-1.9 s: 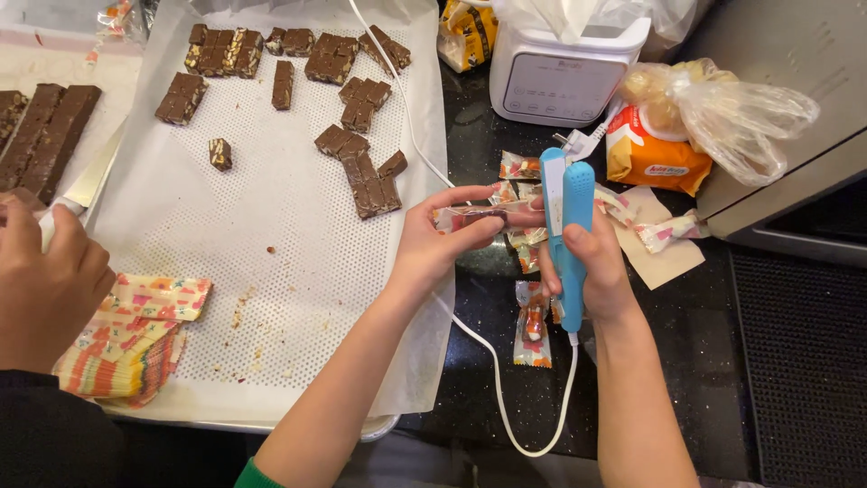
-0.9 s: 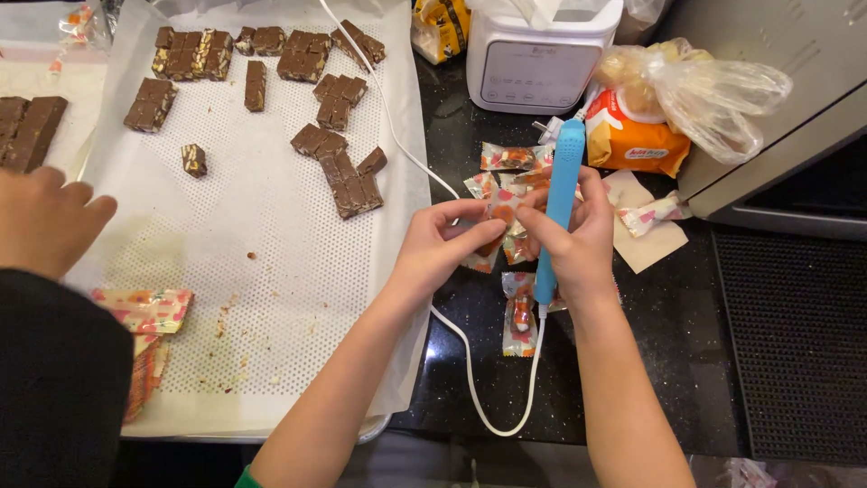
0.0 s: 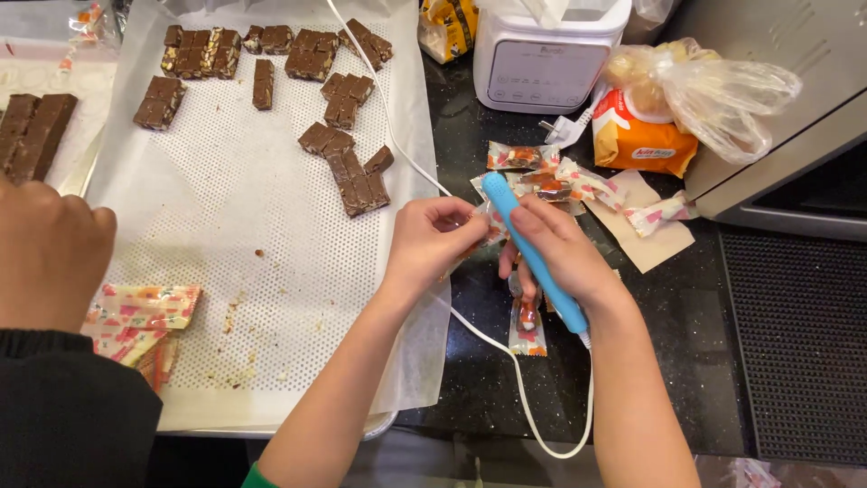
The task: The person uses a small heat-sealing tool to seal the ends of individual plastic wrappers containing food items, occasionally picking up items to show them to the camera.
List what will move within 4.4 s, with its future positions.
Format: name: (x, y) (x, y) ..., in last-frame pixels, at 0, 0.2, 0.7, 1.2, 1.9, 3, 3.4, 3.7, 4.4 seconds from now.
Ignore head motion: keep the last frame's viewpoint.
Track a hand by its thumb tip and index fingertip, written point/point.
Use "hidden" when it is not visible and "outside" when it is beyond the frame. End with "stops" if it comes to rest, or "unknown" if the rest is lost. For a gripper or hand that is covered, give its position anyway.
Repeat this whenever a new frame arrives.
blue heat sealer: (534, 252) (532, 252) (570, 225) (552, 222) (542, 223) (572, 211) (595, 209) (580, 210) (546, 219)
chocolate candy in patterned wrapper: (490, 228) (490, 226) (506, 194) (488, 194) (475, 186) (481, 187) hidden hidden hidden
chocolate candy in patterned wrapper: hidden hidden hidden hidden hidden (465, 223) (465, 223) (456, 188) (461, 184)
left hand: (487, 224)/(485, 224) (489, 225)/(485, 225) (481, 199)/(473, 178) (488, 198)/(474, 169) (485, 197)/(471, 162) (475, 198)/(461, 166) (470, 246)/(472, 183) (463, 199)/(462, 178) (475, 190)/(461, 174)
right hand: (512, 213)/(497, 228) (510, 213)/(493, 228) (576, 173)/(553, 185) (556, 174)/(534, 187) (537, 172)/(519, 188) (602, 155)/(533, 177) (643, 153)/(560, 170) (587, 170)/(543, 171) (510, 210)/(517, 183)

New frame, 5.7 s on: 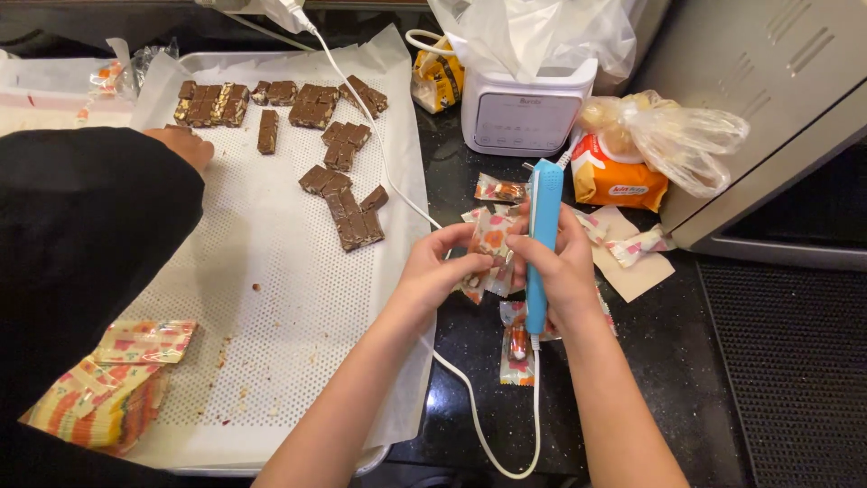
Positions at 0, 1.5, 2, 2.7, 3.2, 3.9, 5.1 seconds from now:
blue heat sealer: (543, 244) (522, 272) (520, 273) (523, 268) (529, 262) (554, 247) (552, 239)
chocolate candy in patterned wrapper: (490, 249) (477, 260) (478, 258) (484, 257) (486, 247) (459, 245) (485, 237)
left hand: (493, 259)/(484, 231) (483, 251)/(469, 225) (482, 253)/(469, 225) (488, 249)/(473, 230) (485, 247)/(483, 248) (474, 231)/(475, 230) (474, 222)/(473, 221)
right hand: (505, 239)/(522, 211) (500, 241)/(483, 248) (499, 241)/(481, 245) (506, 234)/(486, 235) (519, 224)/(496, 235) (556, 205)/(522, 223) (509, 245)/(523, 204)

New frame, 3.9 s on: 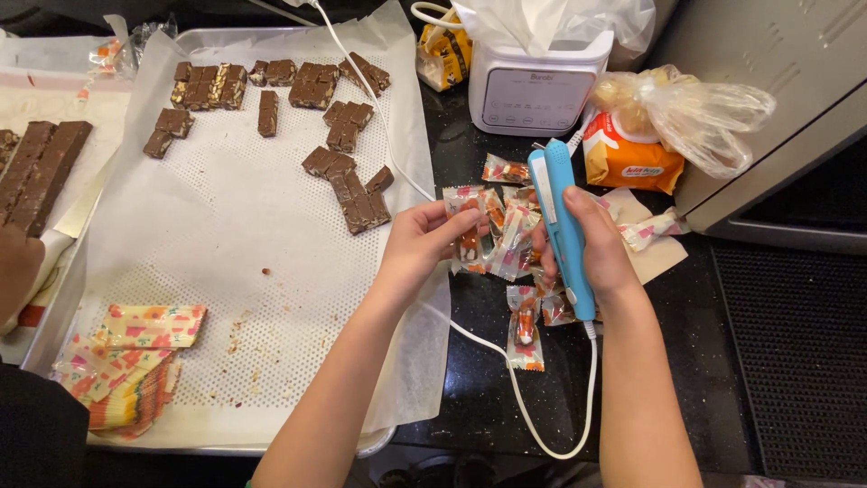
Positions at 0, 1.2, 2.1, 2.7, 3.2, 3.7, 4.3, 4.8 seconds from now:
blue heat sealer: (565, 230) (564, 223) (567, 219) (580, 216) (598, 215) (575, 221) (550, 231) (543, 234)
chocolate candy in patterned wrapper: (467, 229) (494, 220) (497, 216) (497, 228) (545, 251) hidden hidden hidden
left hand: (483, 214)/(484, 214) (482, 205)/(481, 204) (487, 212)/(486, 211) (484, 226)/(485, 208) (450, 238)/(455, 181) (477, 252)/(467, 231) (497, 225)/(486, 194) (487, 215)/(467, 183)
right hand: (569, 187)/(532, 206) (518, 229)/(534, 187) (526, 227)/(543, 185) (540, 221)/(557, 181) (579, 183)/(577, 181) (551, 198)/(548, 189) (514, 228)/(526, 199) (503, 241)/(512, 202)

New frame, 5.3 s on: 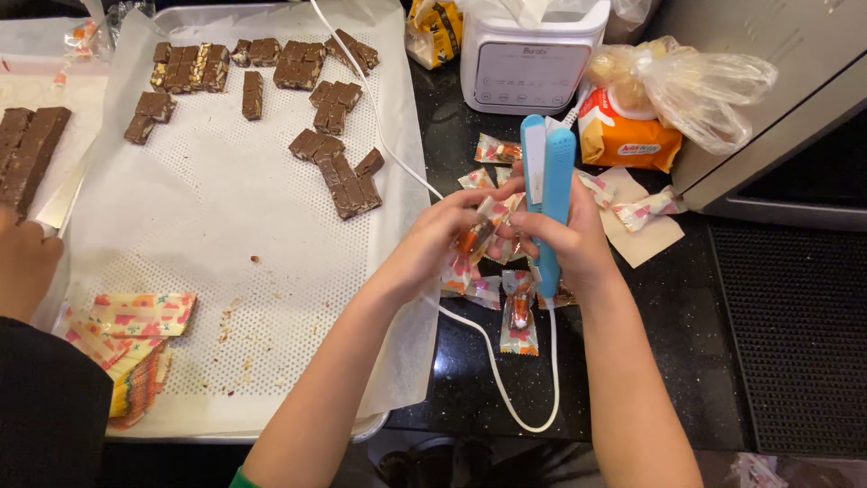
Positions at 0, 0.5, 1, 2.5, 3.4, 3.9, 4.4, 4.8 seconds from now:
blue heat sealer: (549, 203) (547, 205) (530, 216) (548, 204) (518, 224) (518, 227) (548, 200) (553, 198)
chocolate candy in patterned wrapper: (482, 233) (480, 199) (470, 211) (471, 216) (467, 215) (468, 214) (484, 181) (490, 178)
left hand: (482, 209)/(503, 192) (484, 213)/(464, 167) (492, 223)/(480, 179) (487, 215)/(480, 219) (476, 214)/(460, 188) (484, 210)/(463, 187) (466, 199)/(451, 172) (470, 194)/(453, 166)
right hand: (508, 221)/(516, 172) (511, 227)/(516, 176) (500, 242)/(504, 177) (506, 217)/(519, 173) (502, 209)/(489, 207) (499, 214)/(489, 211) (538, 178)/(527, 180) (547, 177)/(535, 178)

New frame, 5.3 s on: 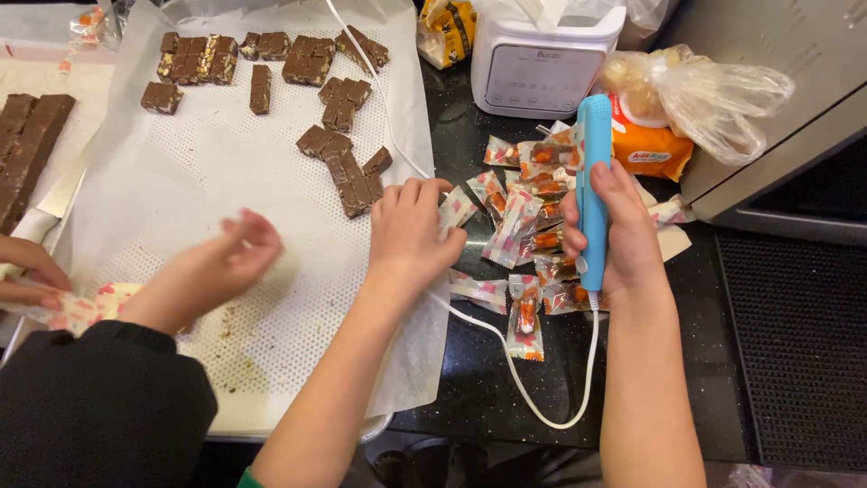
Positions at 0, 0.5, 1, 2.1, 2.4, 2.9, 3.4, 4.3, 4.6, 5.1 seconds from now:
blue heat sealer: (592, 192) (587, 194) (590, 194) (556, 198) (575, 192) (543, 203) (578, 188) (562, 203) (562, 205) (600, 186)
chocolate candy in patterned wrapper: (455, 210) (469, 199) (471, 186) (502, 221) (505, 216) (480, 201) (495, 199) (515, 215) (513, 218) (520, 214)
left hand: (452, 234)/(448, 188) (456, 229)/(457, 189) (477, 191)/(472, 182) (502, 221)/(513, 207) (512, 232)/(518, 202) (480, 195)/(474, 175) (484, 199)/(490, 188) (488, 202)/(499, 189) (480, 202)/(490, 178) (503, 224)/(489, 196)
right hand: (599, 165)/(582, 159) (590, 168)/(574, 166) (608, 163)/(557, 173) (520, 205)/(530, 181) (538, 205)/(545, 173) (498, 232)/(512, 189) (519, 223)/(541, 172) (528, 219)/(517, 185) (533, 215)/(516, 187) (528, 227)/(562, 168)

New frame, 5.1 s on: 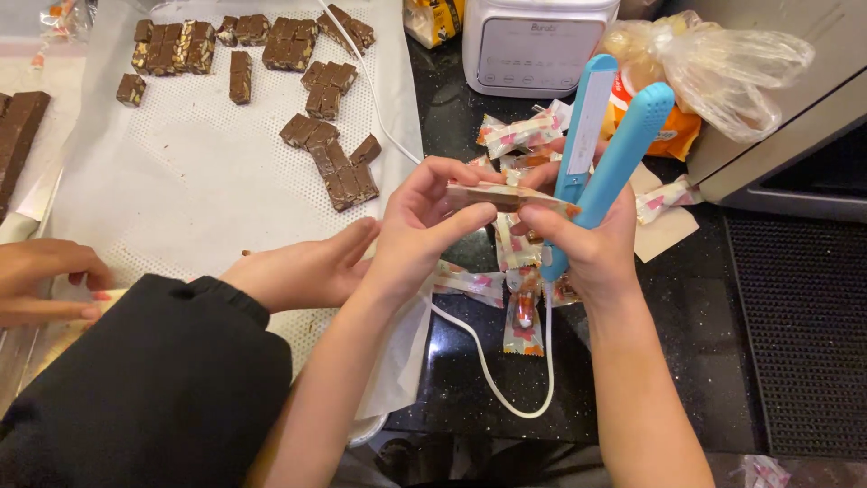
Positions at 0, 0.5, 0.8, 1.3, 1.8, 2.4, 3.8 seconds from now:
blue heat sealer: (593, 168) (593, 168) (580, 172) (570, 182) (541, 195) (579, 169) (571, 173)
chocolate candy in patterned wrapper: (508, 201) (509, 203) (500, 212) (509, 221) (512, 241) (492, 183) (489, 191)
left hand: (490, 212)/(476, 182) (502, 221)/(468, 170) (511, 231)/(468, 182) (530, 247)/(503, 186) (525, 247)/(516, 212) (486, 198)/(465, 135) (484, 196)/(464, 161)
right hand: (517, 214)/(553, 149) (521, 210)/(551, 149) (526, 195)/(544, 149) (537, 200)/(520, 158) (522, 211)/(495, 176) (509, 199)/(542, 160) (492, 207)/(538, 161)

